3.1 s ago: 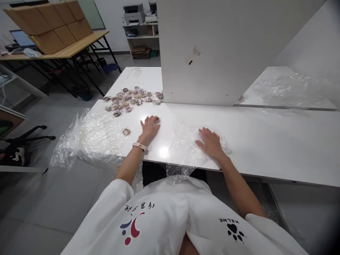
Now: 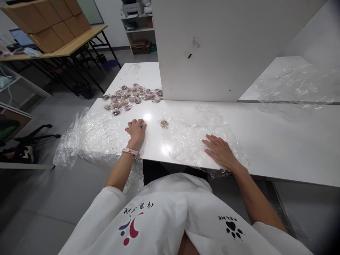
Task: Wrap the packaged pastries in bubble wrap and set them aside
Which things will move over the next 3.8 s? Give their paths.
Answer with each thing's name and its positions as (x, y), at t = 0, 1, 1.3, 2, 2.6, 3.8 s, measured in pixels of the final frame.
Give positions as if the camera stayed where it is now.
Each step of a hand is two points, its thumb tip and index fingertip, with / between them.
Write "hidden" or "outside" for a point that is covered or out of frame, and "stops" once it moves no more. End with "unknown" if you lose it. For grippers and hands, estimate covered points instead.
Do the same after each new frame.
clear bubble wrap sheet: (205, 138) (209, 139) (205, 137) (195, 128) (205, 138) (205, 143)
golden-brown packaged pastry: (131, 127) (185, 144) (185, 144) (185, 144) (185, 149) (185, 151)
pale brown packaged pastry: (142, 124) (195, 141) (195, 141) (195, 141) (195, 150) (197, 153)
left hand: (145, 125)/(144, 122) (178, 161)/(180, 141) (165, 160)/(170, 153) (160, 128)/(161, 126) (182, 149)/(183, 145) (178, 162)/(181, 154)
right hand: (206, 150)/(201, 141) (199, 166)/(197, 154) (203, 166)/(197, 166) (194, 124)/(192, 120) (201, 152)/(196, 150) (202, 160)/(197, 151)

